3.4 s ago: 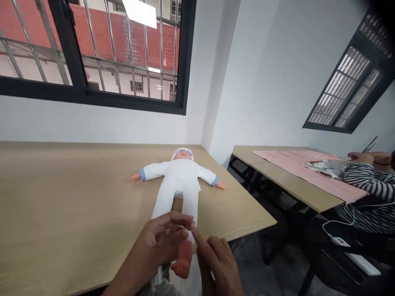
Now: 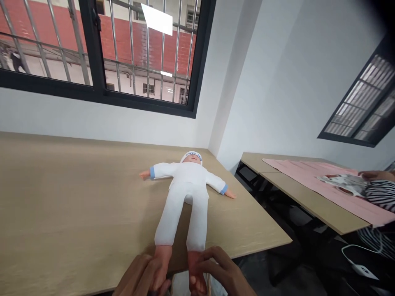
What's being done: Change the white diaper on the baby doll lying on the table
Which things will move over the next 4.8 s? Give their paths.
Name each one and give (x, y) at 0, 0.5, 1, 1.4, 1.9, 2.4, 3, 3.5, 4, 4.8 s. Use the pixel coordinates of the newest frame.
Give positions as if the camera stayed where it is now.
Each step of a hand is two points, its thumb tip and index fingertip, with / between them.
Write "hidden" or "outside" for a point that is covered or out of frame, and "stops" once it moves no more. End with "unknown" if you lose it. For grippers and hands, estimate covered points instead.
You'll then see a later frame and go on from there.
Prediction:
baby doll in white clothes: (189, 188) (189, 189) (190, 190) (189, 190) (188, 190) (187, 190) (188, 190) (188, 190) (189, 187) (191, 178)

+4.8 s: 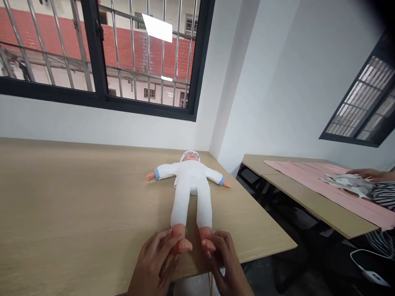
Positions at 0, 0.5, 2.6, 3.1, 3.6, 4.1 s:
baby doll in white clothes: (192, 180) (192, 181) (192, 182) (192, 180) (191, 174) (191, 165)
white diaper: (194, 287) (194, 287) (206, 294) (223, 276) (297, 202) (235, 217)
left hand: (177, 256)/(181, 238) (186, 260)/(194, 241) unknown
right hand: (213, 253)/(206, 239) (210, 253)/(205, 242) outside/(204, 249) (225, 265)/(216, 240) (295, 173)/(306, 169) (220, 240)/(215, 216)

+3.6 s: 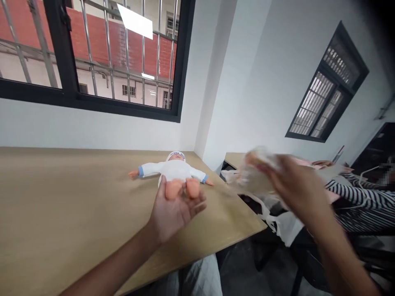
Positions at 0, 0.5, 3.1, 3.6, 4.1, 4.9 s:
baby doll in white clothes: (178, 173) (177, 165) (174, 168) (178, 176) (176, 179) (177, 179)
white diaper: (262, 189) (218, 210) (179, 208) (178, 210) stops
left hand: (172, 176)/(194, 180) (174, 140)/(192, 145) (172, 146)/(190, 151) (178, 201)/(196, 194) (178, 209)/(176, 233) (162, 180)/(172, 185)
right hand: (262, 167)/(271, 163) (207, 232)/(202, 212) (180, 192)/(179, 184) unknown

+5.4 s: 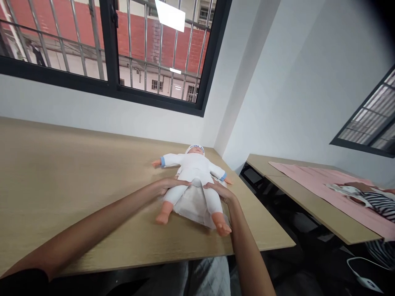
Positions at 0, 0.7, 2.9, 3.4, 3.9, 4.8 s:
white diaper: (194, 204) (194, 204) (199, 186) (208, 179) (202, 174) (202, 172)
left hand: (190, 182)/(193, 183) (191, 187)/(188, 176) (200, 175)/(203, 178) (207, 163)/(201, 170) (199, 184)/(196, 172) (193, 165)/(194, 166)
right hand: (205, 186)/(201, 177) (208, 187)/(202, 177) (206, 185)/(202, 179) (226, 173)/(212, 171) (213, 165)/(210, 170) (221, 162)/(218, 163)

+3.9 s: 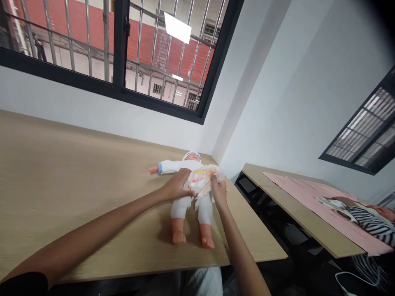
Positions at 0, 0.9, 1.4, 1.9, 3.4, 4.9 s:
left hand: (198, 192)/(195, 179) (193, 172)/(193, 172) unknown
right hand: (212, 173)/(208, 177) (219, 171)/(215, 171) (211, 177)/(210, 176) unknown

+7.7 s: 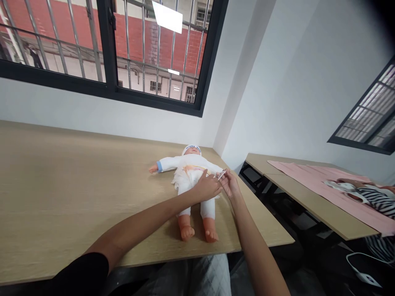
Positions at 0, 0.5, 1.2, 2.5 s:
left hand: (222, 187)/(220, 186) (222, 187)/(219, 187) (223, 187)/(222, 187) (220, 181)/(216, 174)

